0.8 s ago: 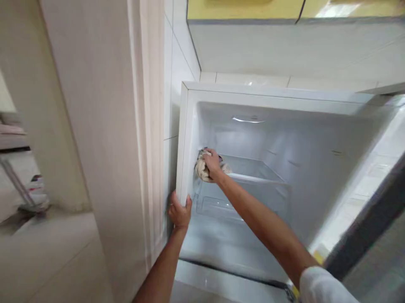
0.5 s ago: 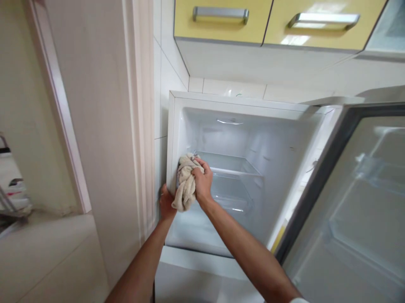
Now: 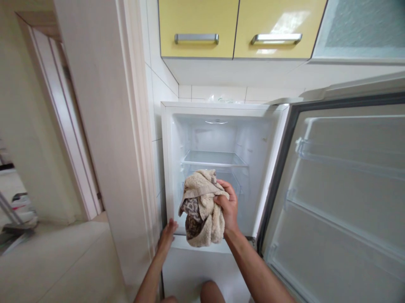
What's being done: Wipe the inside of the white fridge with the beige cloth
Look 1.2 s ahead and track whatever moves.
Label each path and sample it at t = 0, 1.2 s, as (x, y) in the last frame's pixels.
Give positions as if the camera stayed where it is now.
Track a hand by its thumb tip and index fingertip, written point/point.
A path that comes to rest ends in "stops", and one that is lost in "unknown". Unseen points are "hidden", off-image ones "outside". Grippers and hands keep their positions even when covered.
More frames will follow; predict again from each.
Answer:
beige cloth: (202, 208) (224, 263)
left hand: (174, 215)/(176, 220) (232, 282)/(225, 263)
right hand: (215, 198)/(215, 183) (236, 299)/(228, 253)

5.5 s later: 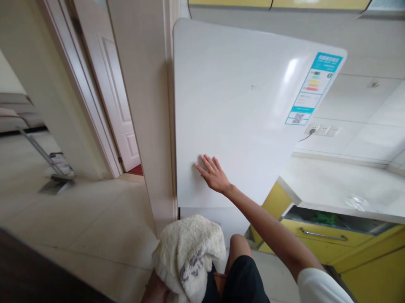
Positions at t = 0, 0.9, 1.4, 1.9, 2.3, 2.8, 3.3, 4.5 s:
beige cloth: hidden (206, 235) (218, 194) (251, 188) (306, 175) (304, 191) stops
right hand: (204, 175)/(195, 164) (207, 174)/(202, 161) (233, 221)/(239, 179) (250, 193)/(260, 177) (304, 176)/(324, 170) (296, 186)/(305, 179) (260, 227)/(263, 216) (236, 274)/(240, 262)

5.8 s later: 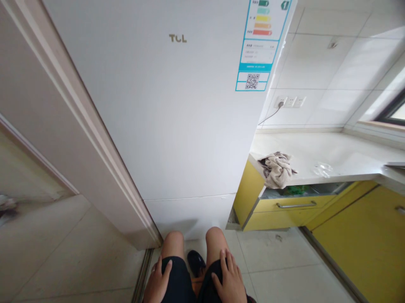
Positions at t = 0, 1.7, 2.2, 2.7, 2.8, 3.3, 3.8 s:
beige cloth: (277, 169) (273, 170) (259, 183) (217, 207) (205, 212) (131, 239) (101, 272)
white upper fridge door: (177, 93) (177, 93) (177, 93) (177, 93) (177, 93) (177, 93) (194, 97)
right hand: (217, 275)/(222, 252) (268, 167)/(268, 159) (262, 178)/(264, 171) (226, 195)/(222, 183) (211, 202)/(211, 186) (130, 300)/(115, 242) (136, 194)/(124, 188)

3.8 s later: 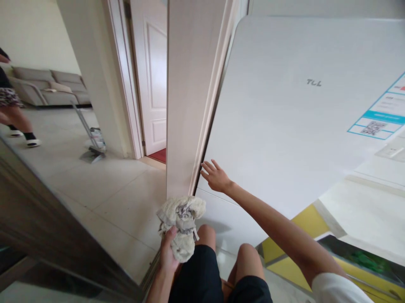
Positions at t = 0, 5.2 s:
beige cloth: (182, 223) (326, 234)
white upper fridge door: (291, 122) outside
left hand: (174, 225)/(178, 218) (313, 223)/(329, 219)

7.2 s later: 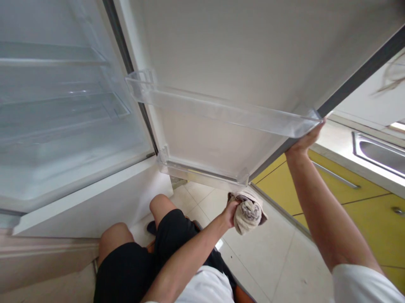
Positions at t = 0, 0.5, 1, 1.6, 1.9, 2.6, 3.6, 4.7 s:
beige cloth: (248, 211) (260, 214) (208, 211) (179, 224) (193, 266) (173, 180) (148, 188) (166, 158)
white upper fridge door: hidden hidden (249, 62) (295, 33) stops
left hand: (249, 202)/(251, 200) (257, 203)/(255, 200) (207, 204)/(206, 195) (176, 229)/(181, 217) (189, 288)/(188, 271) (175, 181)/(176, 165) (131, 215)/(155, 179) (173, 188)/(142, 152)

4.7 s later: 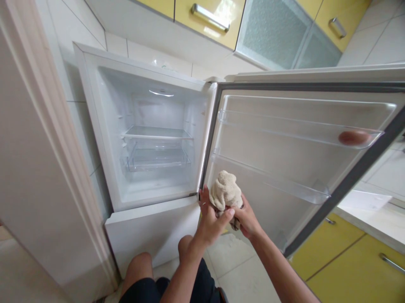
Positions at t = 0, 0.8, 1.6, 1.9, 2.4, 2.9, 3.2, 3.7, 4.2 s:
beige cloth: (225, 194) (219, 176) (364, 220) (248, 177) (189, 153) (223, 146) (248, 156) (303, 171) hidden
white upper fridge door: (285, 156) (285, 161) (271, 155) (272, 157) (281, 160) (274, 158) (276, 161) (272, 159) (271, 164)
left hand: (231, 211)/(210, 187) (228, 229)/(229, 209) (227, 217)/(230, 215) (228, 219)/(231, 217) stops
right hand: (225, 206)/(229, 189) (220, 177)/(223, 173) (327, 223)/(404, 228) (250, 186)/(249, 176) (196, 156)/(189, 146) (223, 152)/(221, 146) (252, 161)/(247, 159) (316, 179)/(310, 165) unknown

